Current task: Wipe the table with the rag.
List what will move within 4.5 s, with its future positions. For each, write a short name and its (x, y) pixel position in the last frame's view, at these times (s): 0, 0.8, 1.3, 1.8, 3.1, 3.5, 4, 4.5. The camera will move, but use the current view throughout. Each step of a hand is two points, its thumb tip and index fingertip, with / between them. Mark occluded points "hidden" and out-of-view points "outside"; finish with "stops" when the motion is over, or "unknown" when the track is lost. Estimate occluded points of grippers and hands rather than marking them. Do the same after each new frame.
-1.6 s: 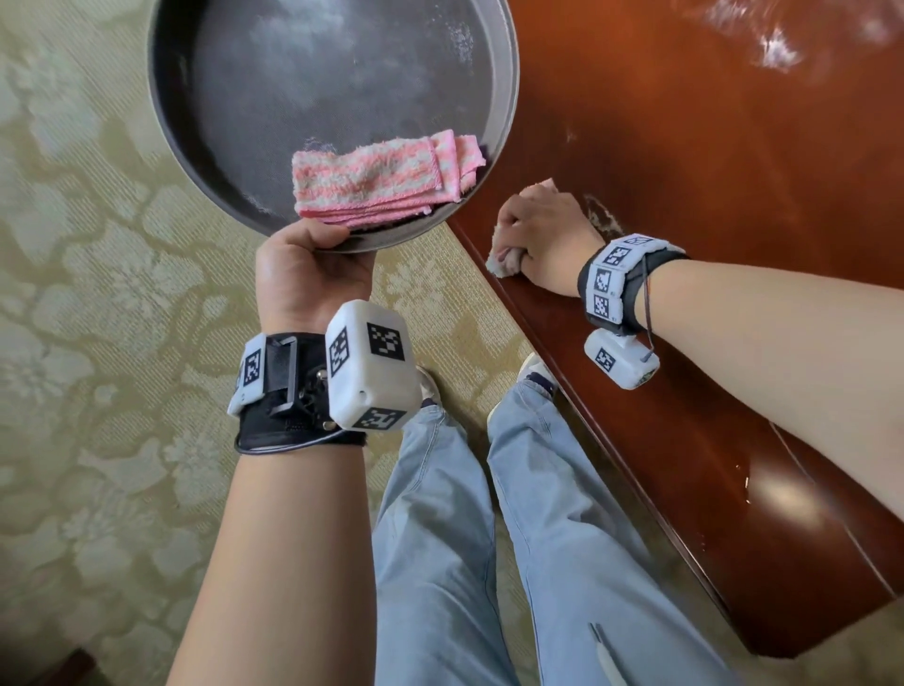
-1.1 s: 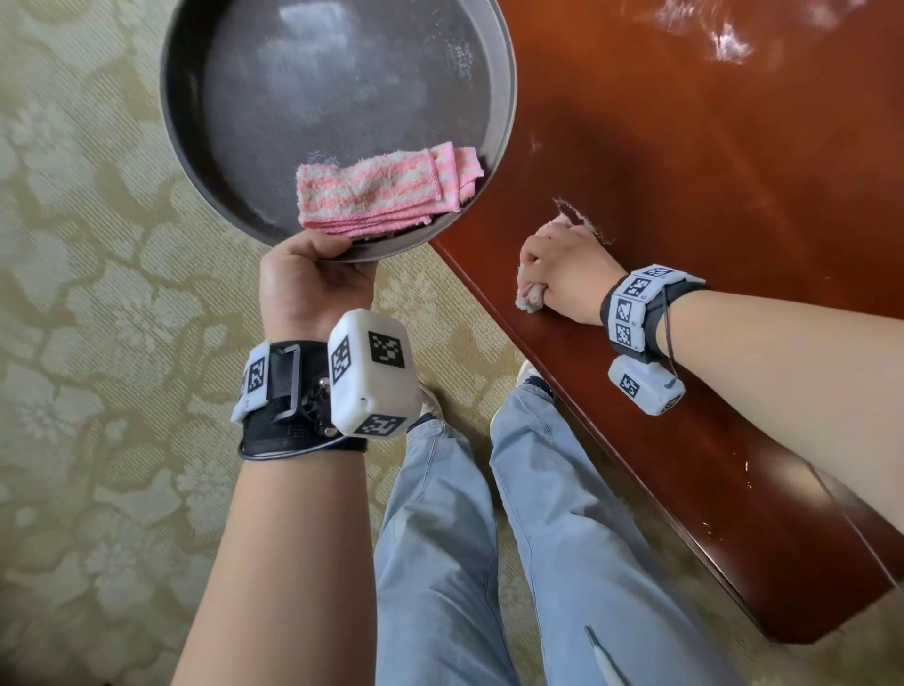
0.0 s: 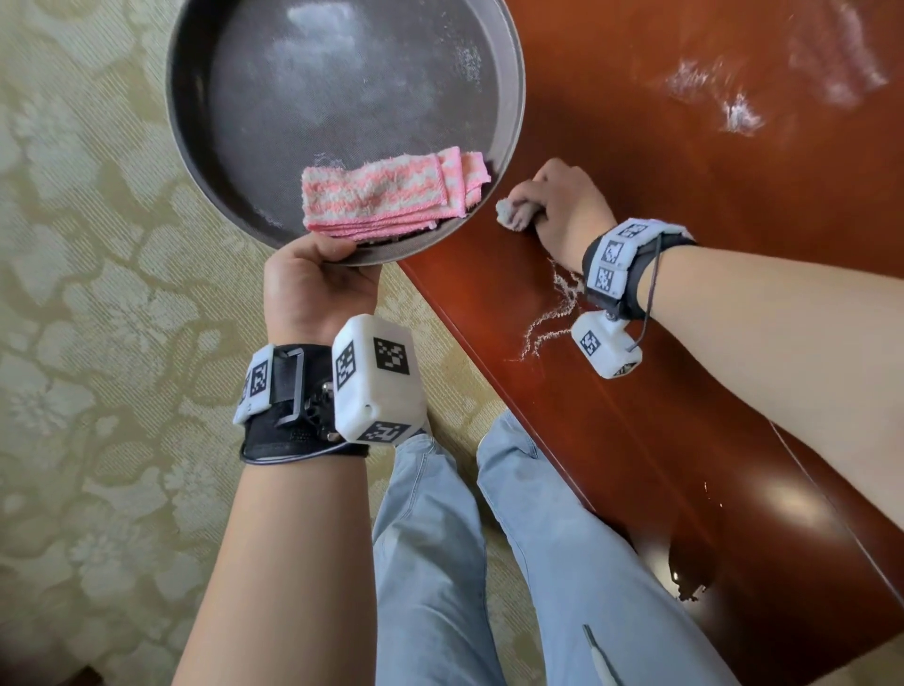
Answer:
round dark tray: (345, 93) (389, 109) (453, 91) (654, 65) (699, 81) (658, 100) (534, 124) (576, 95)
folded pink striped cloth: (393, 195) (425, 212) (474, 205) (631, 190) (664, 193) (631, 211) (527, 231) (570, 208)
bunched pink and pale blue rag: (517, 214) (603, 185) (551, 309) (722, 262) (633, 277) (739, 284) (617, 291) (684, 257)
left hand: (357, 255)/(359, 200) (387, 271)/(389, 217) (429, 261)/(429, 210) (577, 244)/(583, 188) (606, 232)/(615, 192) (576, 253)/(589, 207) (472, 274)/(479, 232) (517, 258)/(522, 209)
right hand: (547, 206)/(516, 208) (635, 197)/(603, 183) (586, 307)/(551, 304) (735, 267)/(726, 247) (648, 305)/(639, 279) (742, 300)/(744, 276) (620, 326)/(626, 292) (693, 269)/(688, 243)

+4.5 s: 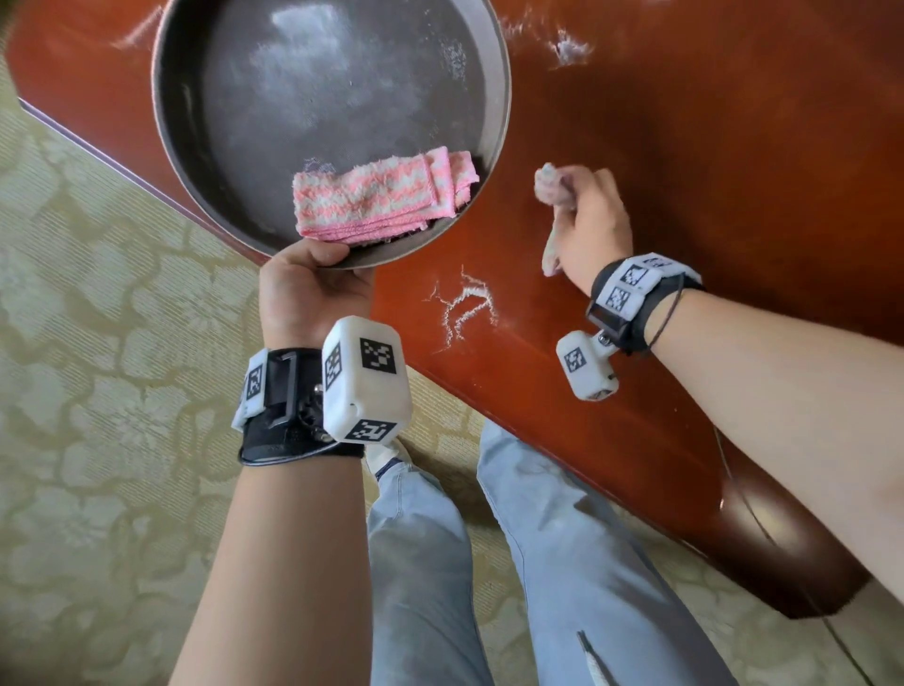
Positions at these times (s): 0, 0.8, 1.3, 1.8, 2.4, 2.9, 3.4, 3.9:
round dark tray: (331, 96) (315, 123) (357, 186) (368, 293) (285, 381) (315, 443) (340, 483) (383, 438)
folded pink striped cloth: (383, 197) (370, 220) (398, 281) (398, 372) (334, 439) (360, 499) (359, 531) (391, 472)
bunched pink and pale blue rag: (555, 201) (477, 272) (553, 280) (574, 353) (495, 314) (467, 349) (433, 386) (488, 356)
left hand: (349, 259)/(340, 213) (341, 282)/(327, 234) (355, 339)/(353, 292) (355, 418)/(360, 377) (310, 484)/(296, 462) (338, 546)/(321, 525) (336, 555)/(325, 555) (365, 485)/(362, 490)
right hand: (567, 208)/(554, 186) (508, 279)/(478, 263) (565, 290)/(558, 267) (583, 369)/(583, 340) (509, 338)/(510, 307) (483, 365)/(478, 330) (443, 399)/(440, 369) (497, 367)/(490, 337)

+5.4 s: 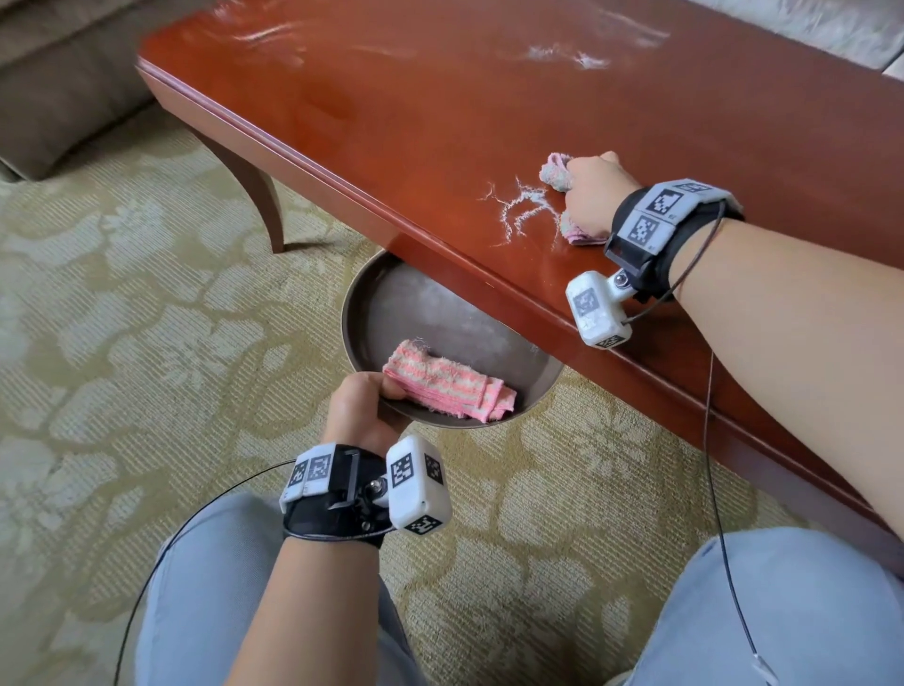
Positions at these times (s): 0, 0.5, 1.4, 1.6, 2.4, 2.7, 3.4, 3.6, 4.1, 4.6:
round dark tray: (452, 328) (445, 330) (437, 357) (437, 360) (447, 357) (456, 357) (450, 354) (446, 356) (441, 353) (432, 342)
folded pink striped cloth: (448, 383) (437, 384) (412, 414) (413, 414) (424, 411) (432, 412) (428, 407) (423, 409) (418, 407) (408, 396)
bunched pink and pale blue rag: (558, 181) (530, 172) (489, 211) (481, 218) (519, 211) (623, 213) (535, 223) (473, 230) (500, 198) (512, 176)
left hand: (396, 403)/(386, 386) (383, 405)/(368, 383) (356, 428)/(357, 404) (356, 428)/(360, 404) (368, 428)/(372, 398) (381, 428)/(392, 407) (374, 420)/(389, 398) (369, 422)/(383, 400) (368, 417)/(385, 402) (357, 405)/(376, 391)
right hand: (584, 192)/(578, 185) (555, 173)/(537, 161) (497, 211)/(496, 210) (497, 217)/(495, 217) (532, 217)/(517, 219) (642, 210)/(646, 228) (560, 244)/(558, 230) (500, 264)/(499, 238) (528, 207)/(516, 209) (529, 204)/(524, 193)

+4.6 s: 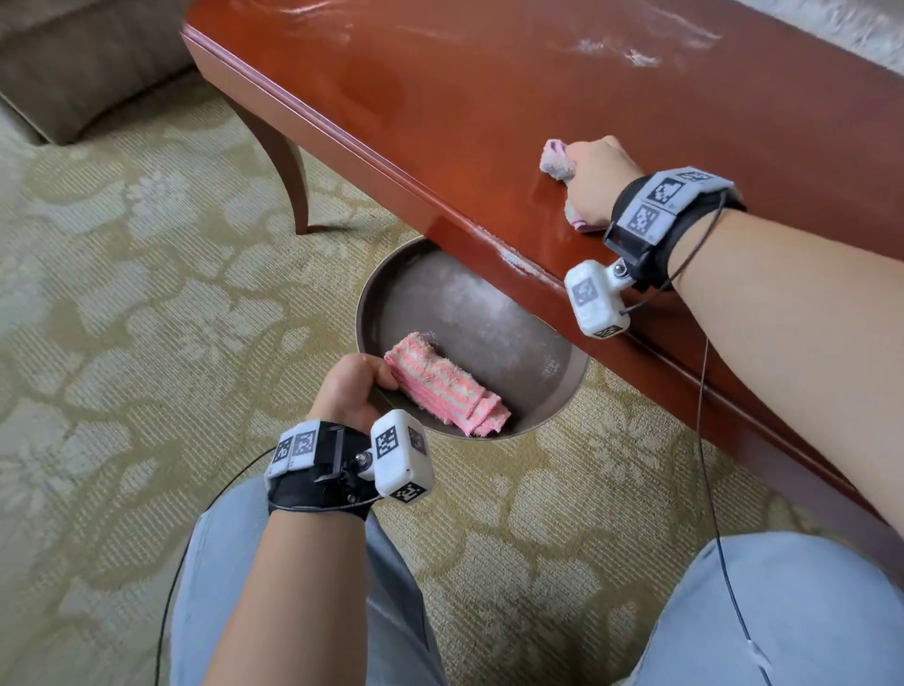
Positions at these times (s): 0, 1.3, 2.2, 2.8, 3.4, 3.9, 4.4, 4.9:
round dark tray: (472, 332) (518, 348) (518, 335) (492, 325) (492, 342) (523, 350) (554, 356) (552, 354)
folded pink striped cloth: (445, 385) (494, 398) (495, 383) (467, 373) (475, 396) (506, 400) (535, 403) (532, 403)
bunched pink and pale blue rag: (559, 170) (743, 212) (690, 210) (586, 167) (511, 271) (737, 214) (786, 261) (778, 256)
left hand: (394, 390)/(413, 378) (448, 408)/(461, 401) (447, 390)/(454, 378) (417, 379)/(425, 363) (422, 406)/(427, 393) (453, 415)/(464, 404) (488, 415)/(494, 403) (481, 414)/(493, 400)
right hand: (575, 199)/(570, 187) (760, 189)/(734, 216) (701, 219)/(705, 218) (601, 184)/(598, 186) (551, 259)/(498, 258) (746, 228)/(724, 199) (830, 265)/(813, 264) (772, 272)/(789, 267)

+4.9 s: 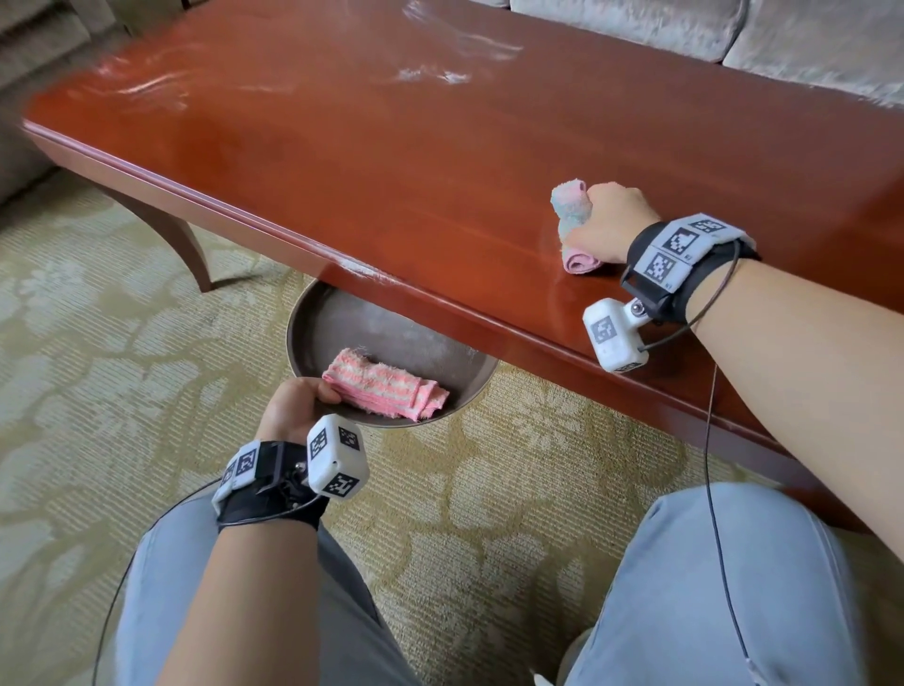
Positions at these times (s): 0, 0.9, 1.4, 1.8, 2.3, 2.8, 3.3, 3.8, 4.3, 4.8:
round dark tray: (393, 339) (396, 333) (394, 338) (384, 336) (364, 332) (335, 332) (320, 334) (320, 336) (325, 338) (329, 341)
folded pink striped cloth: (384, 386) (384, 376) (382, 382) (374, 381) (356, 380) (330, 380) (315, 383) (318, 385) (326, 386) (331, 391)
bunched pink and pale blue rag: (572, 216) (521, 207) (539, 191) (522, 217) (426, 227) (335, 249) (267, 235) (269, 246) (307, 262) (338, 275)
left hand: (337, 406)/(348, 392) (339, 391)/(344, 381) (335, 398)/(343, 387) (328, 395)/(337, 381) (306, 400)/(312, 383) (278, 395)/(288, 373) (264, 405)/(260, 383) (267, 408)/(259, 393) (277, 411)/(268, 390) (279, 417)/(276, 394)
right hand: (569, 231)/(586, 224) (536, 218)/(545, 212) (551, 199)/(559, 215) (533, 230)/(544, 222) (440, 241)/(448, 235) (361, 240)/(337, 243) (278, 220)/(265, 232) (300, 254)/(286, 228) (335, 264)/(327, 254) (364, 271)/(356, 287)

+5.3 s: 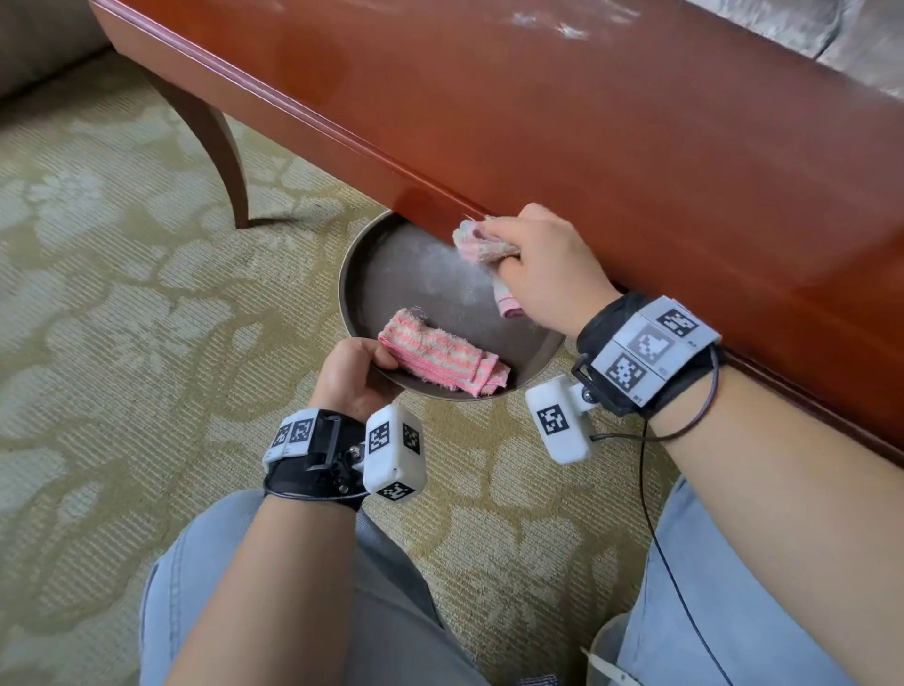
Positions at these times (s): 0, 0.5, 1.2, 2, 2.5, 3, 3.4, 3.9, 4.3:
round dark tray: (452, 297) (473, 302) (477, 304) (459, 303) (460, 303) (462, 300) (462, 302) (462, 304) (455, 305)
folded pink striped cloth: (442, 354) (457, 354) (460, 356) (442, 356) (442, 356) (448, 349) (449, 352) (446, 356) (443, 357)
bunched pink and pale blue rag: (486, 252) (590, 204) (548, 267) (477, 233) (494, 213) (462, 220) (477, 236) (517, 207) (464, 178)
left hand: (387, 372)/(388, 348) (401, 368)/(396, 349) (405, 367)/(406, 342) (388, 368)/(385, 345) (387, 370)/(383, 348) (393, 363)/(388, 342) (395, 365)/(393, 345) (392, 371)/(385, 347) (387, 372)/(378, 348)
right hand: (509, 253)/(476, 239) (602, 215)/(590, 190) (577, 260)/(556, 253) (504, 230)/(500, 237) (520, 214)/(496, 202) (493, 215)/(465, 192) (523, 238)/(500, 242) (556, 213)/(516, 192) (493, 155)/(447, 156)

